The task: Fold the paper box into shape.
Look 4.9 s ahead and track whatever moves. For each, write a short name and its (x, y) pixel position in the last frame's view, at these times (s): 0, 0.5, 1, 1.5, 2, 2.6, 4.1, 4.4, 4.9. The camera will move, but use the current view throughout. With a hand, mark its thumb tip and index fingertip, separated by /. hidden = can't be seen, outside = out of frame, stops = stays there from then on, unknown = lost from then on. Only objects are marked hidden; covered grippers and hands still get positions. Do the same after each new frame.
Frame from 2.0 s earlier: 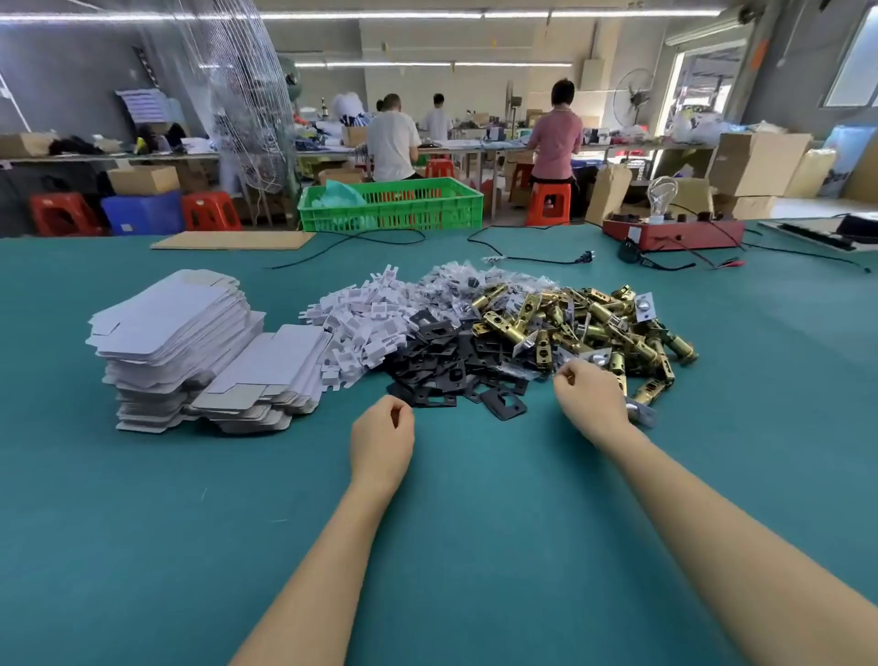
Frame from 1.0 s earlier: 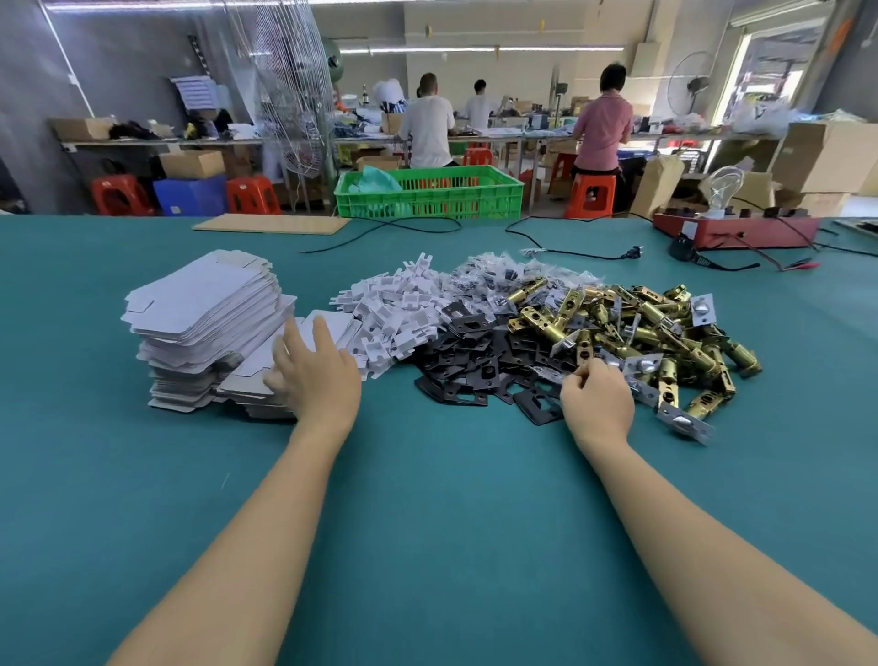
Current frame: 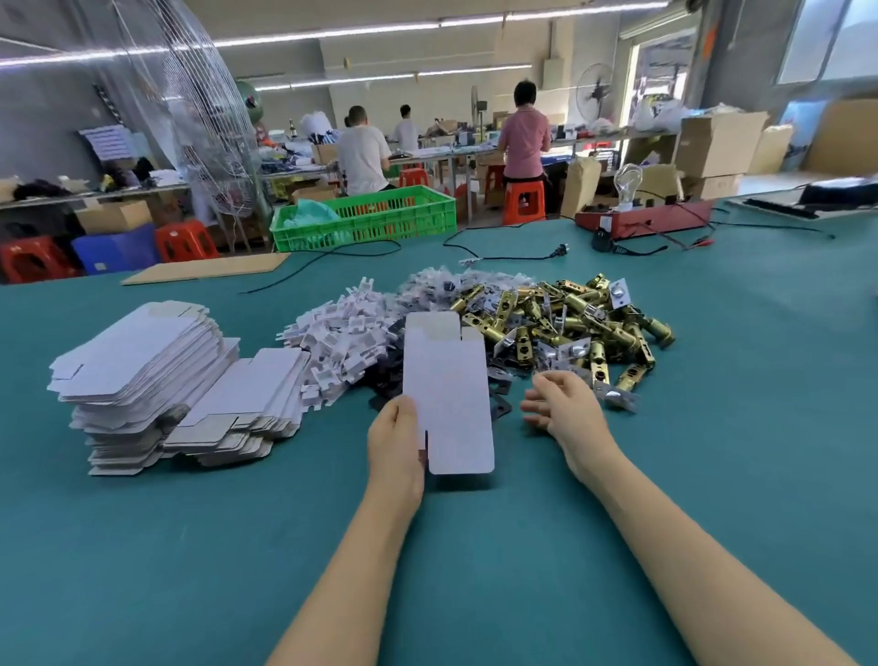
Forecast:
white paper box: (449, 393) (478, 391) (492, 370) (491, 380) (474, 383) (485, 372) (500, 390) stops
left hand: (410, 402)/(429, 405) (456, 404)/(447, 390) (447, 404)/(454, 377) (432, 401)/(445, 372) (485, 401)/(434, 352) (482, 402)/(449, 362) (496, 392)/(457, 338) (493, 397)/(475, 340) (472, 374)/(473, 346)
right hand: (535, 376)/(530, 381) (505, 387)/(509, 373) (492, 383)/(523, 344) (495, 381)/(503, 377) (482, 380)/(504, 399) (470, 394)/(485, 398) (520, 359)/(525, 338) (521, 360)/(529, 337) (518, 359)/(519, 332)

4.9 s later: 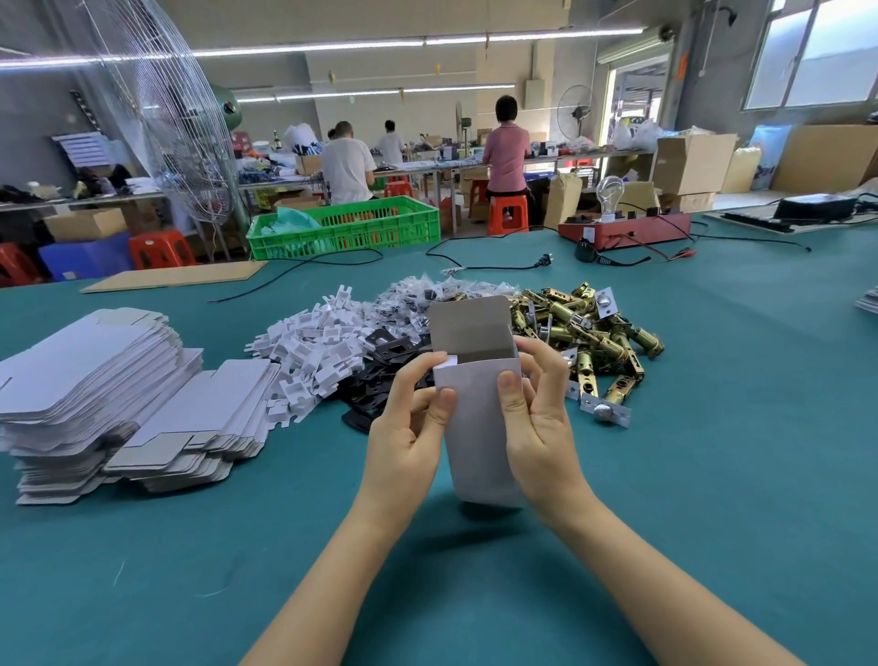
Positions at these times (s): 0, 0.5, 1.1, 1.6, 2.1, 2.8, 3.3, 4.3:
white paper box: (480, 409) (488, 418) (489, 428) (486, 438) (484, 442) (489, 444) (486, 445) (492, 450)
left hand: (451, 388)/(452, 356) (460, 389)/(467, 363) (462, 388)/(470, 362) (451, 367)/(452, 364) (457, 363)/(449, 346) (462, 368)/(475, 359) (455, 369)/(473, 366) (482, 388)/(479, 385)
right hand: (501, 371)/(502, 340) (517, 355)/(516, 366) (513, 356)/(507, 339) (492, 367)/(495, 366) (493, 369)/(487, 357) (511, 371)/(500, 361) (505, 370)/(495, 362) (507, 369)/(503, 371)

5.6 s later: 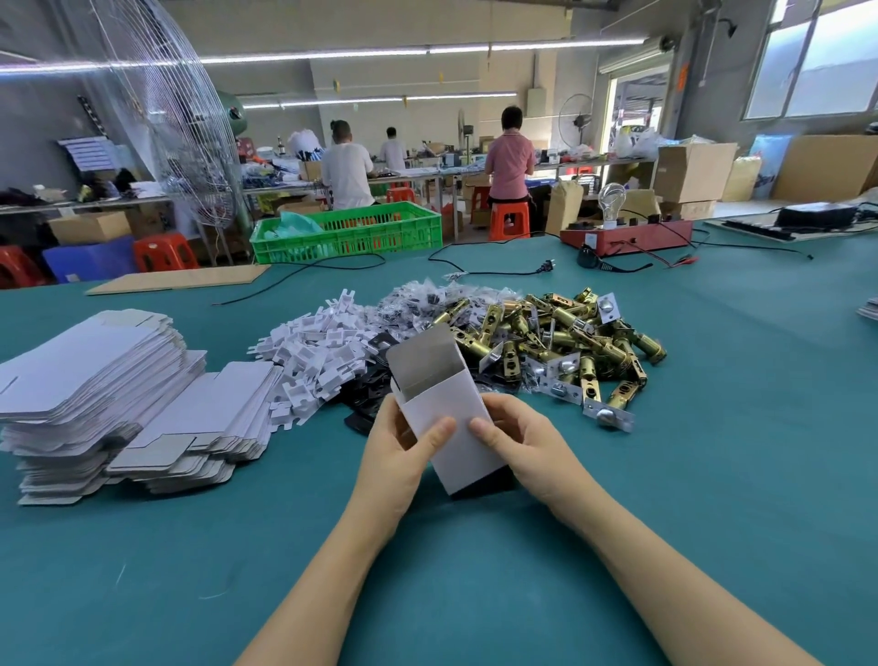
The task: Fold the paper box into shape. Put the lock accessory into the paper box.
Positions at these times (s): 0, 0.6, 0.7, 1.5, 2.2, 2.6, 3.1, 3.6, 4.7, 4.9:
brass door latch: (472, 345) (472, 345) (472, 345) (495, 328) (515, 313) (442, 340) (448, 358) (455, 350) hidden hidden
left hand: (452, 423)/(434, 389) (461, 436)/(446, 401) (461, 431)/(439, 397) (453, 425)/(442, 395) (453, 425)/(443, 396) (454, 430)/(445, 398) (459, 430)/(448, 400) (462, 430)/(452, 403) (457, 428)/(446, 405) (455, 428)/(444, 401)
right hand: (468, 417)/(462, 399) (488, 413)/(476, 390) (513, 391)/(506, 372) (468, 341)/(471, 335) (540, 294)/(554, 284) (470, 317)/(473, 312) (454, 320)/(467, 306) (449, 356)/(465, 336) (498, 373)/(499, 378) (482, 408)/(485, 403)

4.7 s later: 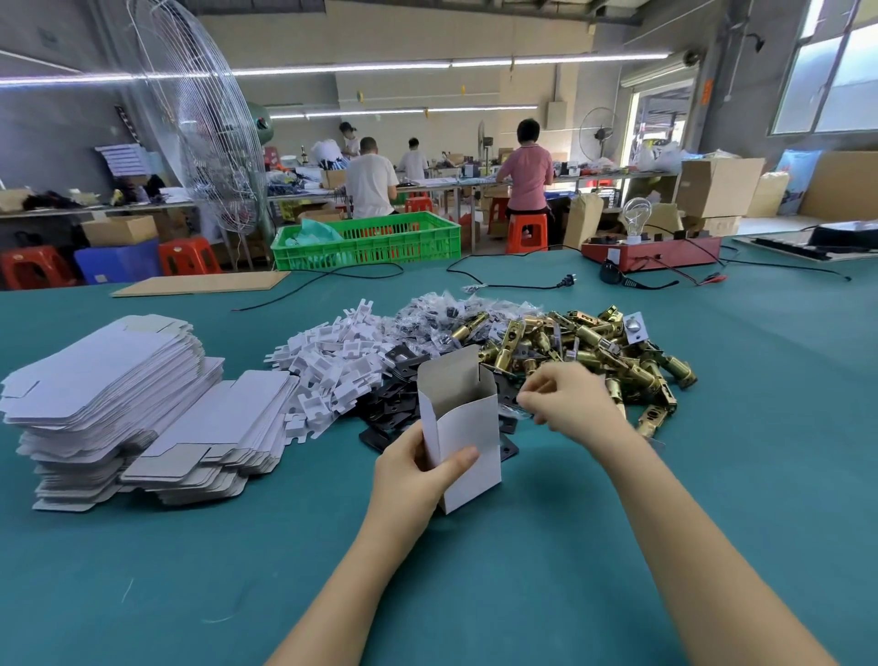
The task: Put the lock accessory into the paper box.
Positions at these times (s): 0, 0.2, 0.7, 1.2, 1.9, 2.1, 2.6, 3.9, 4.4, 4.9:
white plastic insert: hidden hidden hidden hidden (372, 343) (454, 320) (464, 375) hidden hidden hidden
left hand: (477, 452)/(466, 426) (475, 452)/(464, 422) (467, 436)/(458, 416) (323, 394)/(323, 386) (371, 328)/(369, 313) (451, 328)/(457, 301) (460, 358)/(458, 351) (452, 392)/(456, 378) (459, 485)/(456, 442) (460, 483)/(454, 442)
right hand: (520, 394)/(521, 400) (502, 429)/(505, 424) (494, 406)/(478, 410) (479, 445)/(465, 423) (480, 437)/(469, 426) (479, 435)/(467, 425) (477, 434)/(468, 428) (477, 434)/(466, 426) (489, 403)/(470, 425) (528, 417)/(530, 401)

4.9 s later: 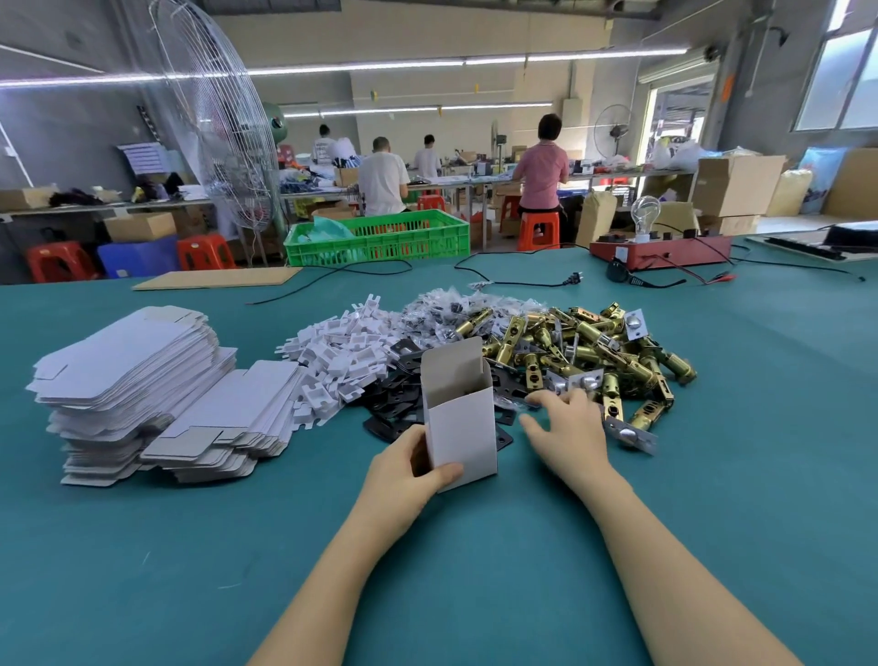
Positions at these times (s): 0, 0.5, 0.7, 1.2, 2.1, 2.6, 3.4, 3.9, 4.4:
white paper box: (460, 417) (459, 414) (458, 414) (478, 423) (476, 423) (478, 425) stops
black strike plate: hidden hidden (527, 406) (577, 361) (495, 366) (480, 370) (492, 347) (485, 362) hidden
left hand: (456, 469)/(451, 430) (456, 464)/(451, 424) (458, 464)/(450, 424) (467, 470)/(469, 436) stops
right hand: (525, 409)/(529, 394) (530, 407)/(533, 400) (535, 395)/(539, 404) (584, 353)/(579, 350) (518, 351)/(500, 353) (491, 351)/(484, 351) (500, 330)/(487, 324) (489, 348)/(487, 337) (476, 363)/(459, 357)

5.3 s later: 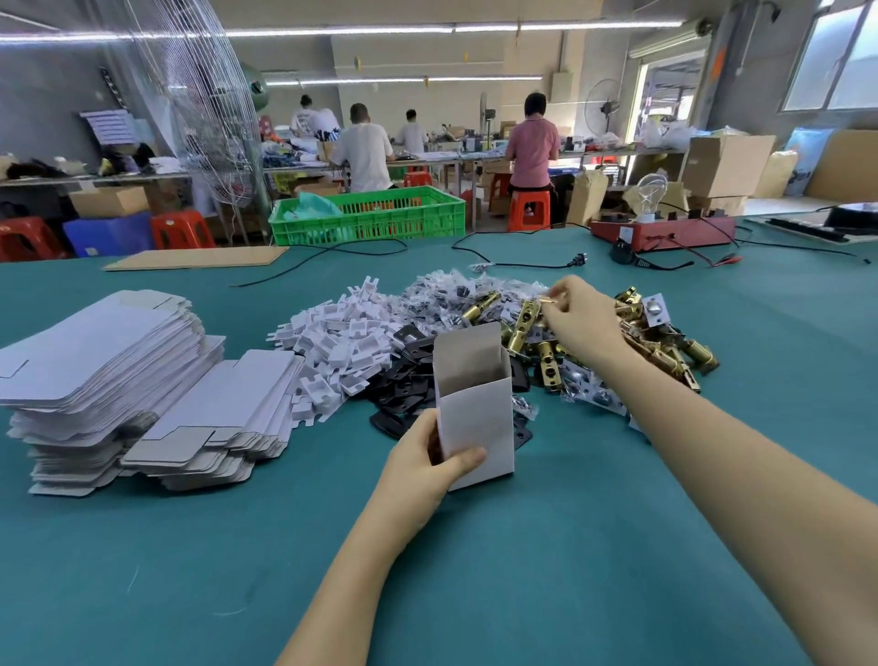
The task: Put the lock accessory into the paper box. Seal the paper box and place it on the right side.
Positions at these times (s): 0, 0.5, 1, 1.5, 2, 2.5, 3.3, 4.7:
white paper box: (475, 409) (473, 405) (472, 405) (478, 411) (486, 418) (485, 415) (489, 420) (497, 436)
small clear bag of screws: hidden hidden (464, 301) (545, 292) (489, 356) hidden hidden hidden
left hand: (484, 450)/(471, 409) (480, 449)/(476, 412) (481, 447)/(475, 409) (481, 458)/(477, 419) (490, 462)/(484, 419) (490, 462)/(485, 416) (480, 398)/(466, 360) (465, 383)/(485, 374)
right hand: (552, 302)/(548, 295) (456, 329)/(446, 325) (457, 305)/(459, 307) (560, 288)/(568, 275) (497, 327)/(480, 321) (525, 306)/(520, 319) (530, 378)/(493, 391) (532, 379)/(508, 373)

